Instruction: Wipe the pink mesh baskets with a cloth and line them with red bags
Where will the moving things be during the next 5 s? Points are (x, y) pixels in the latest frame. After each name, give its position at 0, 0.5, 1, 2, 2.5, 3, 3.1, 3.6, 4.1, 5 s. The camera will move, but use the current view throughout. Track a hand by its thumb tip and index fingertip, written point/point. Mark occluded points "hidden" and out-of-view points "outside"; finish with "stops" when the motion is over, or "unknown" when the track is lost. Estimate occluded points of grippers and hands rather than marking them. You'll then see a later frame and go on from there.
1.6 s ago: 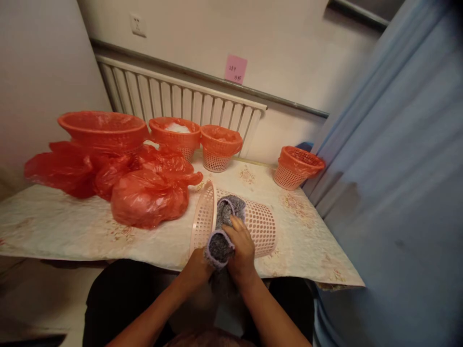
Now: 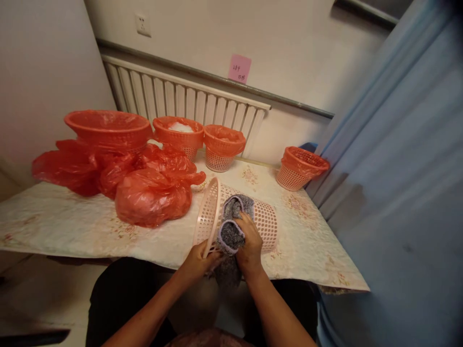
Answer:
gray cloth with purple trim: (232, 234) (268, 238) (251, 230) (268, 237) (223, 222) (221, 216) (221, 216) (224, 207) (222, 204) (268, 228)
left hand: (222, 251)/(224, 244) (223, 256)/(227, 253) (234, 250)/(237, 247) (230, 246)/(232, 243) (231, 240)/(234, 225) (218, 256)/(223, 253) (218, 257)/(225, 251) (218, 254)/(233, 234) (214, 260)/(227, 245) (207, 257)/(223, 245)
right hand: (237, 230)/(232, 221) (276, 232)/(277, 221) (251, 232)/(249, 222) (271, 227)/(273, 217) (224, 225)/(218, 211) (220, 213)/(217, 202) (220, 213)/(217, 201) (220, 205)/(219, 192) (218, 203)/(218, 190) (272, 212)/(271, 207)

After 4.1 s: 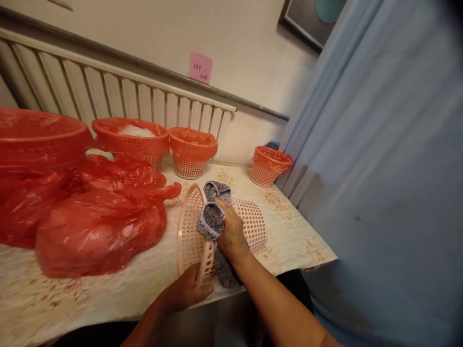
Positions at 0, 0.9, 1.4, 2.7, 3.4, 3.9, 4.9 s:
pink mesh basket: (224, 229) (221, 232) (225, 228) (218, 222) (225, 222) (215, 220) (225, 221)
gray cloth with purple trim: (215, 220) (261, 232) (202, 226) (251, 229) (205, 228) (248, 227) (197, 223)
left hand: (214, 291)/(223, 265) (205, 289)/(219, 266) (207, 286)/(217, 263) (204, 261)/(205, 269) (200, 264)/(204, 269) (203, 261)/(208, 262) (198, 260)/(203, 261)
right hand: (210, 220)/(208, 204) (262, 215)/(259, 210) (212, 237)/(200, 212) (256, 217)/(259, 206) (210, 235)/(202, 214) (256, 214)/(254, 202) (201, 236)/(192, 214)

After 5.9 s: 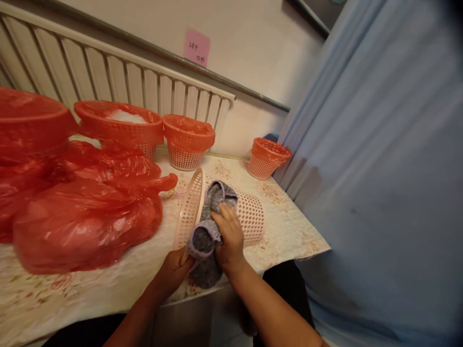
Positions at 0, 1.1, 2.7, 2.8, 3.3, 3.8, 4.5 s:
gray cloth with purple trim: (208, 230) (217, 229) (202, 225) (206, 225) (252, 222) (201, 228) (251, 227)
right hand: (221, 229)/(211, 213) (230, 225)/(224, 206) (210, 224)/(204, 205) (216, 221)/(207, 205) (259, 212)/(259, 200) (212, 230)/(202, 216) (258, 217)/(259, 205)

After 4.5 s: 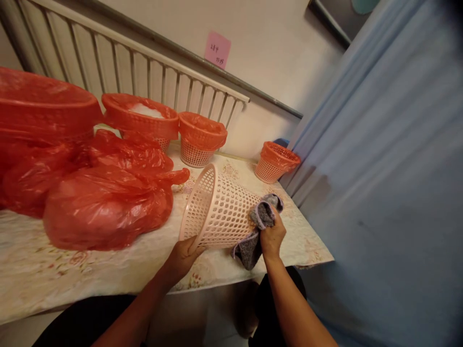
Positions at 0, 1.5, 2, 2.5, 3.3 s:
gray cloth with purple trim: (258, 227) (207, 226) (257, 229) (217, 225) (243, 212)
right hand: (265, 218)/(267, 206) (213, 231)/(207, 218) (268, 223)/(269, 211) (225, 224)/(219, 213) (243, 203)/(243, 190)

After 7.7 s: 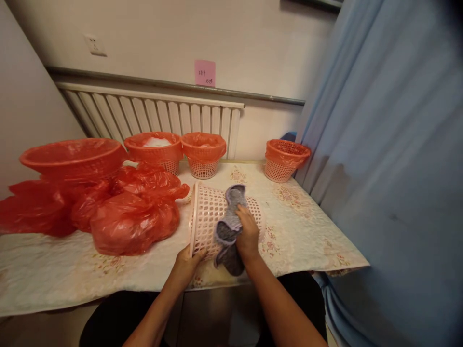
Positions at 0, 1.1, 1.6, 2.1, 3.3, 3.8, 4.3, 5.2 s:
pink mesh basket: (221, 222) (234, 229) (231, 228) (228, 227) hidden (226, 225) (228, 226) (233, 226)
gray cloth with purple trim: (230, 227) (192, 248) (213, 235) (264, 235) (202, 237) (259, 236) (211, 238) (191, 227)
left hand: (208, 246)/(208, 241) (222, 256)/(220, 235) unknown
right hand: (241, 223)/(234, 211) (194, 258)/(187, 245) (221, 235)/(215, 227) (268, 221)/(270, 211) (212, 242)/(204, 233) (264, 231)/(264, 221) (221, 242)/(214, 235) (198, 231)/(192, 220)

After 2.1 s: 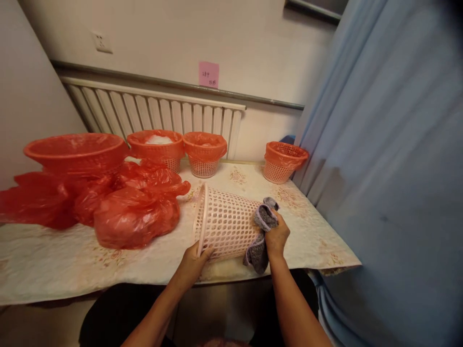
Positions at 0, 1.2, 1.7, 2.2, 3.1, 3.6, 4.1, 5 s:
gray cloth with purple trim: (263, 231) (205, 231) (258, 232) (213, 232) (195, 220) (187, 248) (216, 232) (211, 238)
right hand: (267, 218)/(268, 209) (214, 235)/(207, 226) (263, 227)/(263, 218) (222, 236)/(216, 229) (201, 224)/(196, 214) (193, 260)/(186, 249) (225, 231)/(219, 225) (220, 241)/(213, 235)

